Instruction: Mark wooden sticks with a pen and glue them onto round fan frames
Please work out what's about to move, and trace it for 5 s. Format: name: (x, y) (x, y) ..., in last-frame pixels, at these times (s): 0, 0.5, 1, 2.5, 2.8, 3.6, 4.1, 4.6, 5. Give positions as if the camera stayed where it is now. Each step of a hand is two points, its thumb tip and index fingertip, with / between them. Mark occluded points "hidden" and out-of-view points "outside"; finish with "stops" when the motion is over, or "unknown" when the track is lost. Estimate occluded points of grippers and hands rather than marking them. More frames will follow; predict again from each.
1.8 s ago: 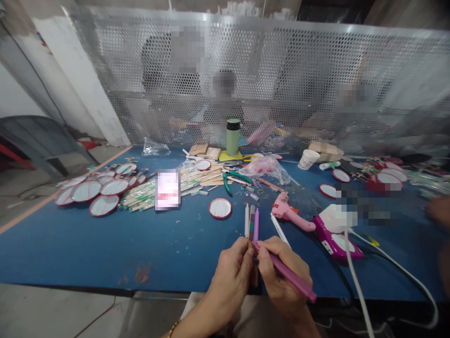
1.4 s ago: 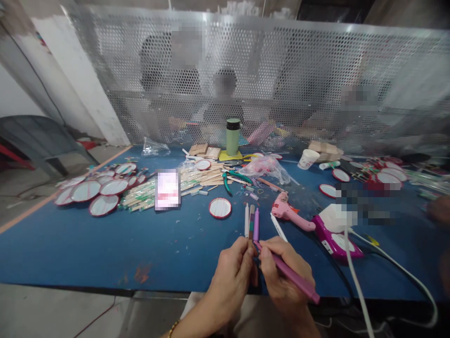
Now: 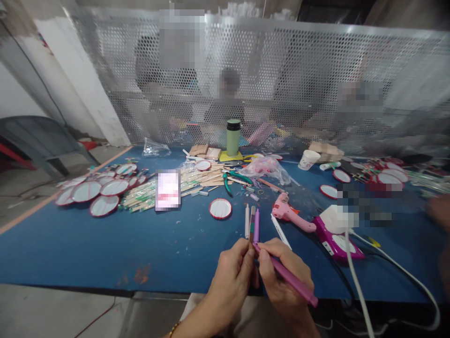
pink marker pen: (285, 274) (285, 274) (285, 274) (302, 270) (296, 270) (292, 263) (301, 261) (287, 256) (286, 266)
left hand: (257, 246)/(256, 265) (257, 246)/(256, 264) (258, 244)/(255, 264) (260, 244)/(258, 259) (261, 247)/(258, 258) (265, 249)/(261, 256) (262, 247)/(259, 259) stops
right hand: (264, 249)/(255, 250) (262, 249)/(254, 250) (264, 248)/(257, 251) (280, 245)/(272, 247) (274, 247)/(266, 250) (273, 244)/(264, 240) (271, 238)/(267, 241) (262, 239)/(259, 243) (261, 243)/(257, 249)

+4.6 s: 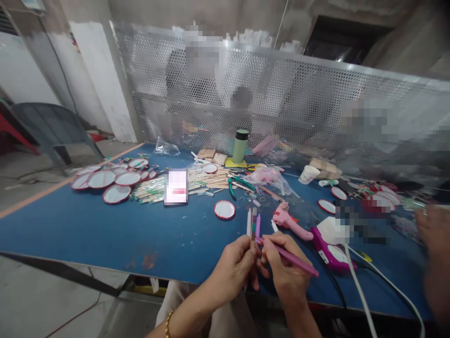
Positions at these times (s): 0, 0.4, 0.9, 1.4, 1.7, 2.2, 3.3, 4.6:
pink marker pen: (288, 255) (287, 262) stops

